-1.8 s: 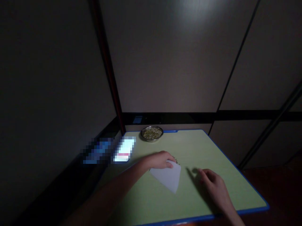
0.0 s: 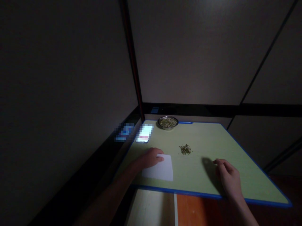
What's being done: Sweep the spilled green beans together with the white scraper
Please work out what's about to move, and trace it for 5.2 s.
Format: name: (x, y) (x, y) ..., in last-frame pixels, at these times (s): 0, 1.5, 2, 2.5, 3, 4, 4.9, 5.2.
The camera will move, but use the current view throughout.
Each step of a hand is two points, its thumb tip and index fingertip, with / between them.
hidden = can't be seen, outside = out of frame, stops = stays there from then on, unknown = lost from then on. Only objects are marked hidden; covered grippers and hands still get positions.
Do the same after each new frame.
white plastic scraper: (159, 168) (157, 173) (157, 175) (158, 169) (158, 174) (160, 171) (172, 160) (180, 158)
left hand: (162, 159)/(164, 158) (161, 164)/(163, 162) (161, 166)/(163, 163) (160, 161)/(161, 159) (161, 164)/(164, 162) (159, 158)/(162, 159) unknown
right hand: (217, 161)/(214, 164) (217, 161)/(214, 164) (217, 161)/(214, 164) (217, 162)/(214, 164) (216, 161)/(214, 163) (181, 157)/(179, 155) (182, 156)/(181, 154) (183, 151)/(183, 151)

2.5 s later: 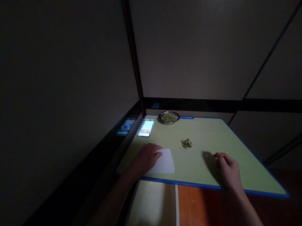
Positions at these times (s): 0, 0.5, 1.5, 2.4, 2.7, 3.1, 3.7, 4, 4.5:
white plastic scraper: (160, 161) (159, 166) (161, 163) (174, 153) (182, 152) (210, 139) (205, 140) (198, 140) (191, 140)
right hand: (217, 155)/(214, 157) (217, 154)/(214, 157) (183, 150)/(181, 149) (183, 149)/(182, 147) (185, 145)/(185, 144) (212, 132)/(211, 133) (205, 133)/(207, 135) (199, 133)/(203, 136) (192, 131)/(196, 134)

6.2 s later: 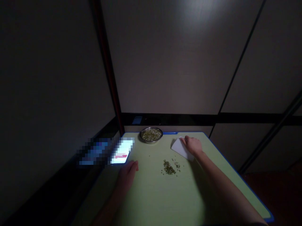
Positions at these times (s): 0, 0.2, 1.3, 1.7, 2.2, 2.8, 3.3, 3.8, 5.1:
white plastic scraper: (183, 149) (183, 151) (186, 166) (193, 165) (199, 168) (205, 171) (205, 174) (202, 177) (186, 169)
right hand: (181, 139)/(187, 142) (179, 141)/(184, 144) (182, 154)/(187, 157) (188, 152)/(194, 156) (196, 154)/(199, 160) (200, 158)/(203, 162) (199, 160)/(201, 165) (195, 162)/(200, 168) (179, 158)/(183, 163)

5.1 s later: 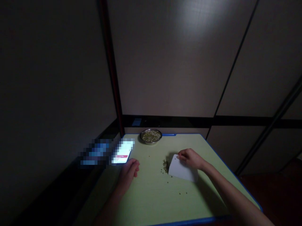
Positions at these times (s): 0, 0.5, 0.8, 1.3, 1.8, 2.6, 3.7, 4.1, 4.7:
white plastic scraper: (184, 168) (178, 169) (176, 173) (182, 184) (184, 193) (185, 202) (193, 165) (181, 169) (175, 170)
loose pile of green beans: (167, 165) (164, 165) (166, 166) (169, 168) (169, 168) (169, 168) (169, 168) (168, 170) (163, 170)
right hand: (178, 158)/(181, 163) (173, 161)/(174, 165) (171, 163)/(173, 168) (174, 172)/(179, 178) (174, 180)/(179, 186) (176, 186)/(180, 192) (190, 153)/(190, 156) (178, 156)/(178, 159) (172, 158)/(173, 160)

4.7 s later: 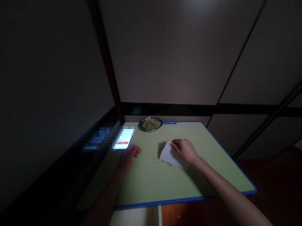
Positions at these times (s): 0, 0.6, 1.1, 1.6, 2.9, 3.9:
white plastic scraper: (175, 155) (171, 154) (175, 159) (176, 159) (181, 158) (188, 160)
right hand: (172, 144)/(172, 146) (168, 146)/(170, 150) (172, 151)/(173, 154) (173, 151)/(175, 155) (177, 152)/(179, 155) (183, 151)/(184, 155)

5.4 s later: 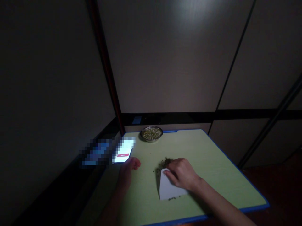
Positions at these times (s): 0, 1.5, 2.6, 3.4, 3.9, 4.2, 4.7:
white plastic scraper: (173, 185) (182, 200) (200, 174) (187, 165) (180, 154) (169, 149) (155, 149)
right hand: (166, 174)/(171, 174) (172, 184)/(177, 186) (192, 158)/(194, 162) (184, 150)/(188, 155) (178, 142)/(182, 145) (167, 140)/(170, 143) (154, 149)/(153, 149)

